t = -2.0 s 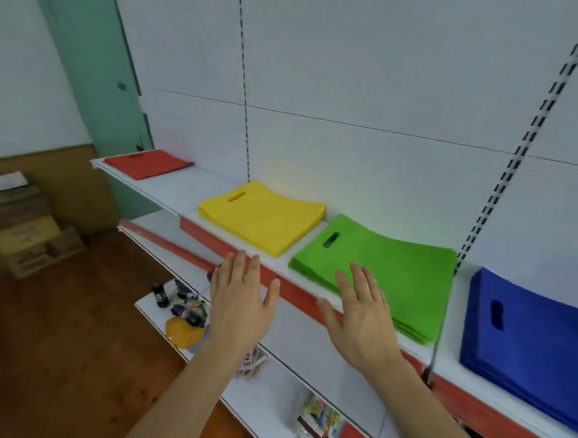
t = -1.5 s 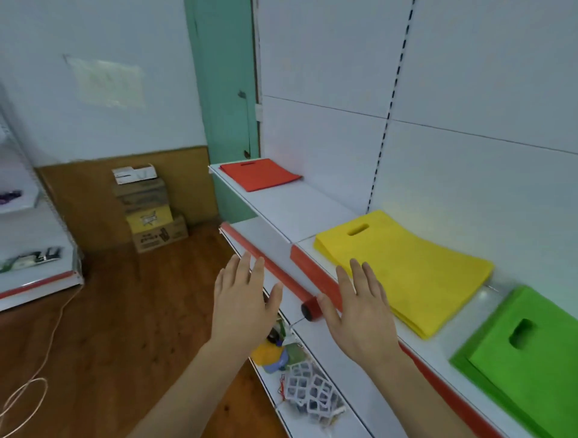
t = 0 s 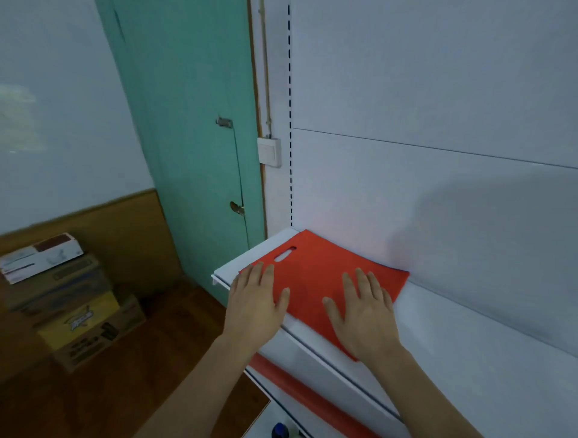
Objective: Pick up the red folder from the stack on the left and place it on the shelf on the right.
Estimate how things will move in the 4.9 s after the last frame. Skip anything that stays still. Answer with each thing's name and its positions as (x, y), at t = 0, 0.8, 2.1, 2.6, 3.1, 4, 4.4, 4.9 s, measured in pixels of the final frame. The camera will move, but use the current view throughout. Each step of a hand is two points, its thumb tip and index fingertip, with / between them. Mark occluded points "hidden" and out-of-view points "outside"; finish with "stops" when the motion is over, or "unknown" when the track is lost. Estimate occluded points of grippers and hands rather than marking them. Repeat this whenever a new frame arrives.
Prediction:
red flat bag with cut-out handle: (325, 280) (329, 288) (340, 290) (362, 260) (373, 256) outside hidden hidden
left hand: (288, 287)/(271, 264) (293, 289)/(292, 273) (289, 256)/(286, 239) (289, 250)/(294, 230) (300, 239)/(308, 242) (485, 420)/(528, 410) unknown
right hand: (327, 300)/(347, 277) (332, 313)/(364, 318) (404, 339)/(408, 333) (424, 319)/(425, 315) (430, 320)/(450, 307) unknown

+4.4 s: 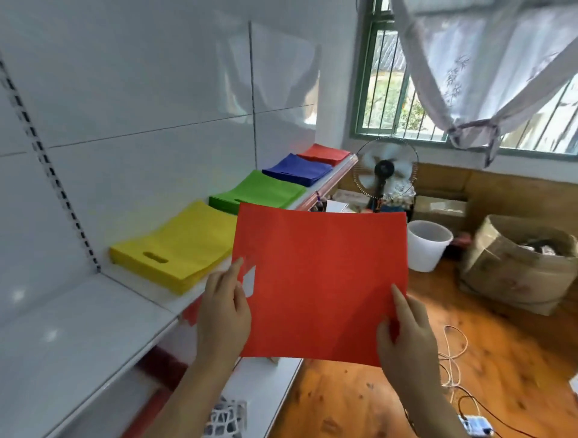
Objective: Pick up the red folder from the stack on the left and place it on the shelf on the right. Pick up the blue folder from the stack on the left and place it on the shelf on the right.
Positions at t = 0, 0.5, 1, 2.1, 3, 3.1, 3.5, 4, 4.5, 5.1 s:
red flat bag with cut-out handle: (321, 284) (362, 220) (388, 189) (366, 147) (327, 151) (327, 152) (327, 152) (331, 149) (331, 149) hidden
left hand: (236, 287)/(242, 261) (304, 222)/(306, 206) (344, 190)/(346, 179) (338, 154)/(335, 147) (312, 161)/(306, 161) (314, 160)/(307, 162) (316, 161)/(308, 164) (316, 158)/(307, 159) (327, 159)/(315, 158) (343, 194)/(334, 197)
right hand: (386, 327)/(394, 292) (406, 256)/(414, 231) (420, 217)/(431, 199) (387, 162)/(388, 149) (333, 157)/(329, 153) (333, 157)/(329, 154) (332, 156)/(330, 155) (332, 154)/(328, 151) (332, 157)/(322, 153) (336, 187)/(318, 186)

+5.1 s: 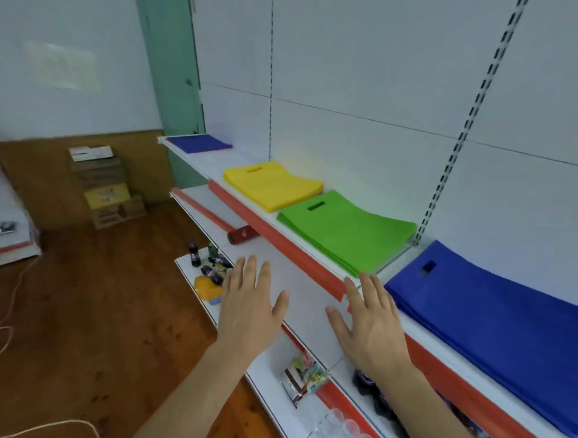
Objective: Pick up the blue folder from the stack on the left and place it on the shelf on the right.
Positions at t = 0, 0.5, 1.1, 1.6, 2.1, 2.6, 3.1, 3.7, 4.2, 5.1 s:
left hand: (285, 290)/(267, 261) (208, 218)/(190, 206) (154, 180)/(142, 170) (156, 160)/(149, 153) (168, 143)/(165, 138) (183, 141)/(185, 137) (191, 148)/(196, 147) (189, 147)/(195, 141) (189, 134)/(194, 126) (189, 134)/(190, 128)
right hand: (331, 308)/(349, 285) (244, 227)/(257, 216) (180, 180)/(194, 170) (176, 156)/(191, 152) (185, 145)/(199, 143) (193, 148)/(209, 147) (196, 151)/(212, 153) (196, 152)/(212, 155) (213, 159)/(220, 160) (213, 147)/(225, 152)

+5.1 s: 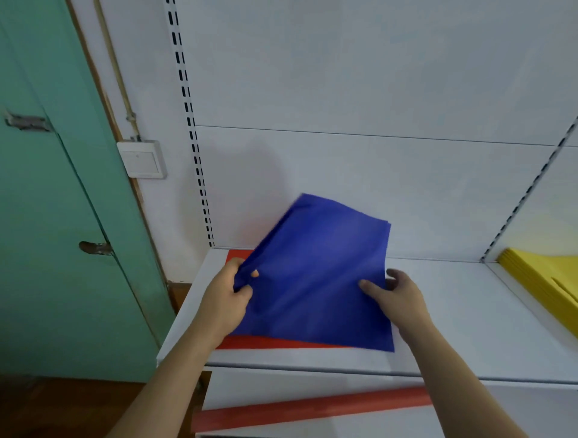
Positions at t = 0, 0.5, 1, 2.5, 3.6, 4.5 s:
blue flat bag with cut-out handle: (321, 275) (327, 241) (368, 256) outside outside outside
left hand: (248, 286)/(257, 274) (260, 258)/(260, 249) (284, 261)/(296, 262) outside outside outside
right hand: (362, 284)/(379, 279) (401, 264)/(396, 268) (458, 292)/(479, 275) unknown

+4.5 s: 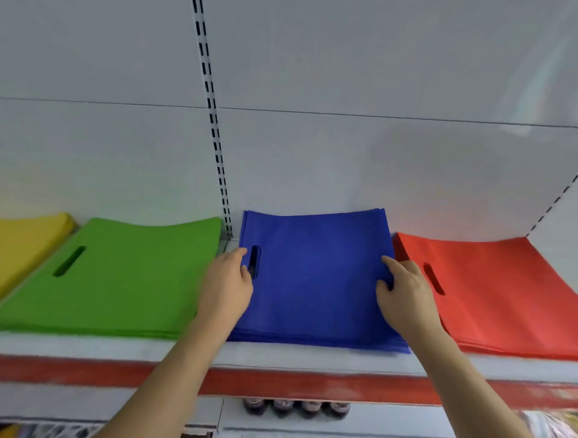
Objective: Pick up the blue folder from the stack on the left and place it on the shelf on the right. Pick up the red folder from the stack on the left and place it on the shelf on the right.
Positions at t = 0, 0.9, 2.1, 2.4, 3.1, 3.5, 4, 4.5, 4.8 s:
blue flat bag with cut-out handle: (316, 278) (294, 277) stops
left hand: (243, 267)/(242, 248) (265, 282)/(249, 265) outside outside outside outside outside outside outside
right hand: (385, 286)/(387, 260) (348, 298)/(373, 281) outside/(3, 328) outside outside outside outside outside outside

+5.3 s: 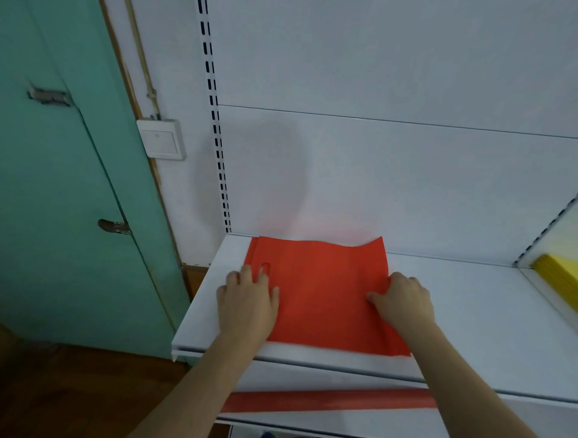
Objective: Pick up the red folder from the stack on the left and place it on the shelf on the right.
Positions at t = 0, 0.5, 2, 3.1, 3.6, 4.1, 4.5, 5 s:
red flat bag with cut-out handle: (321, 294) (319, 293) (388, 256) outside hidden hidden hidden outside
left hand: (278, 287)/(264, 279) (263, 281)/(251, 287) (290, 234)/(291, 224) outside outside outside outside outside
right hand: (371, 297)/(392, 295) (374, 295)/(382, 296) (479, 300)/(475, 283) unknown

